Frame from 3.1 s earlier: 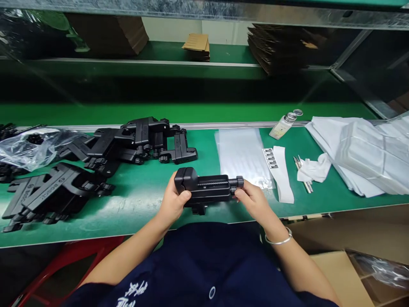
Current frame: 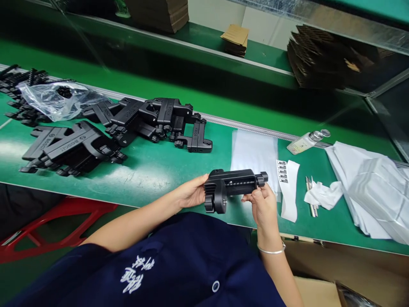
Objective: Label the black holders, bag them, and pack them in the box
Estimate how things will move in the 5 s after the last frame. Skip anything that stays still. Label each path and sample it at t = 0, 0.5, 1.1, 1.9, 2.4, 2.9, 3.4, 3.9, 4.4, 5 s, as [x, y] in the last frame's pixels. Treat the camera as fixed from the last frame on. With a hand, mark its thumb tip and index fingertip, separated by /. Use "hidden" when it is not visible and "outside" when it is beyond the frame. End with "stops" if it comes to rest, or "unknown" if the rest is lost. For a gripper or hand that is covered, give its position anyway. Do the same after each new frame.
black plastic holder: [230, 187] [212, 187] [218, 175] [208, 173] [208, 173] [208, 173] [209, 175] [216, 187] stops
white label backing strip: [288, 188] [288, 188] [278, 188] [273, 199] [277, 204] [275, 203] [292, 199] stops
small printed label: hidden hidden [278, 179] [284, 190] [287, 194] [285, 196] [278, 196] [221, 189] stops
left hand: [212, 172]/[220, 180] [218, 164]/[225, 167] [234, 171]/[234, 166] [298, 196]/[289, 190] [290, 197]/[290, 193] [284, 195]/[288, 195] [218, 163]/[222, 160] [211, 182]/[217, 172] stops
right hand: [252, 190]/[251, 187] [238, 199]/[240, 181] [285, 187]/[288, 182] [295, 197]/[291, 195] [304, 204]/[300, 198] [295, 204]/[291, 203] [286, 199]/[284, 200] [225, 182]/[227, 187] stops

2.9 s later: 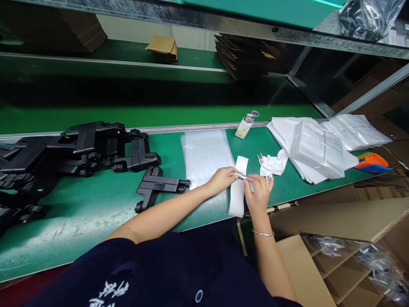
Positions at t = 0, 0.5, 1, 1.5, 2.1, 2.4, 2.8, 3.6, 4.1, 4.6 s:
black plastic holder: [157, 186] [159, 187] [170, 196] [167, 198] [168, 198] [168, 198] [166, 198] [168, 198] [167, 197] [175, 194]
white label backing strip: [238, 187] [250, 177] stops
small printed label: [242, 177] [237, 179] [178, 195] [177, 196] [179, 196] [179, 196] [178, 195] [179, 196] [176, 196] hidden
left hand: [237, 177]/[241, 175] [163, 171]/[171, 167] [163, 193]/[168, 180] stops
right hand: [246, 181]/[244, 182] [239, 180]/[239, 181] [175, 188]/[179, 192] [172, 189]/[179, 193] [174, 189]/[180, 193] [173, 189]/[179, 193] [174, 188]/[179, 193] [174, 189]/[179, 193] [176, 187]/[177, 190] [185, 195]/[177, 182]

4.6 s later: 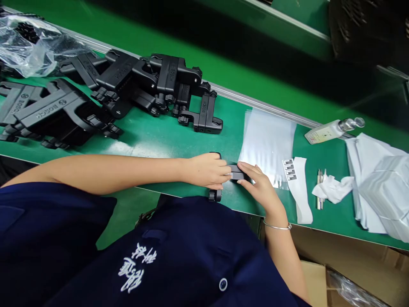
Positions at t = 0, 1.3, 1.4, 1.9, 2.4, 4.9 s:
black plastic holder: [229, 174] [306, 185] [306, 186] [306, 228] [314, 249] [247, 200]
clear plastic bag: [268, 148] [265, 156] [263, 164] [261, 172] [260, 179] [252, 196]
left hand: [223, 188]/[227, 179] [252, 201]/[263, 188] [249, 212]/[262, 198] unknown
right hand: [238, 179]/[235, 164] [319, 206]/[310, 189] [319, 207]/[310, 188] [324, 231]/[329, 213] [328, 245]/[339, 219] [254, 214]/[260, 195]

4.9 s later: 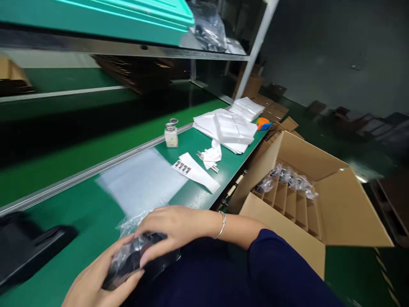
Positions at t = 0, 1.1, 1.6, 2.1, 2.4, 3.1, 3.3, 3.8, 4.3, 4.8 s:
black plastic holder: hidden hidden hidden hidden outside [60, 278] [58, 277] [79, 275] outside [34, 296]
left hand: [138, 263]/[136, 235] [164, 243]/[171, 226] unknown

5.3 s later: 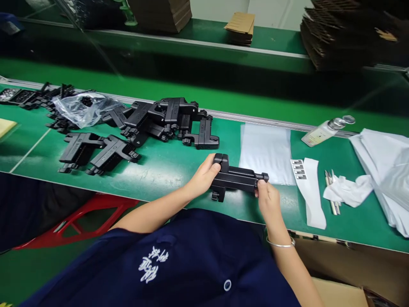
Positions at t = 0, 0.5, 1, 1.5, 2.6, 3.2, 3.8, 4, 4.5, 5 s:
black plastic holder: [234, 177] [224, 166] [244, 177] [244, 188] [224, 185] [223, 171] stops
white label backing strip: [310, 191] [310, 191] [310, 191] [310, 191] [310, 191] [305, 186] [293, 200] [289, 204] [291, 206] [305, 206]
small printed label: hidden hidden hidden hidden hidden [301, 179] [304, 183] [307, 189] [307, 192] [326, 207]
left hand: [219, 161]/[224, 159] [204, 144]/[214, 153] [231, 171]/[234, 151] [241, 171]/[243, 160] [229, 163]/[240, 169] [224, 156]/[221, 147] [294, 189]/[301, 175] [308, 191]/[306, 175] [315, 193]/[311, 184] [315, 195]/[316, 192]
right hand: [259, 181]/[255, 192] [242, 191]/[236, 183] [259, 177]/[254, 169] [264, 183]/[252, 176] [231, 198]/[242, 187] [310, 186]/[313, 183] [301, 189]/[300, 193] [301, 194]/[296, 195] [307, 199]/[304, 198] [331, 214]/[326, 209]

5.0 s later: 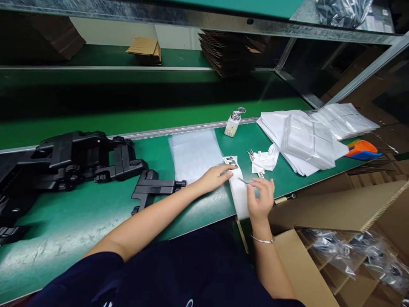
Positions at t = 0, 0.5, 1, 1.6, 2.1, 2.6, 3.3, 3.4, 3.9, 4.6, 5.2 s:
black plastic holder: [153, 188] [154, 189] [164, 204] [164, 205] [164, 205] [163, 204] [167, 203] [169, 202] [161, 205] [218, 174] [205, 185]
white label backing strip: [238, 186] [241, 174] stops
small printed label: [243, 181] [233, 169] [166, 203] [166, 203] [167, 204] [166, 204] [164, 205] [167, 204] [165, 205] [225, 179] hidden
clear plastic bag: [197, 155] [197, 155] [197, 155] [197, 155] [197, 155] [197, 155] [197, 155] [197, 155] [197, 155] [195, 156] [191, 162]
left hand: [234, 175]/[238, 171] [148, 179]/[157, 170] [158, 196]/[165, 188] [158, 196]/[165, 188] [158, 196]/[165, 189] [156, 196]/[163, 188] [158, 219]/[168, 212] [164, 220]/[172, 212] [133, 177]/[145, 173] [198, 186]/[204, 175] [188, 168]/[200, 159]
right hand: [248, 184]/[245, 182] [231, 175]/[231, 170] [171, 195]/[174, 200] [171, 195]/[174, 202] [171, 195]/[174, 202] [170, 195]/[173, 201] [183, 203]/[179, 186] [183, 203]/[179, 187] [177, 209]/[167, 200] [233, 192]/[227, 181] [223, 191]/[216, 179]

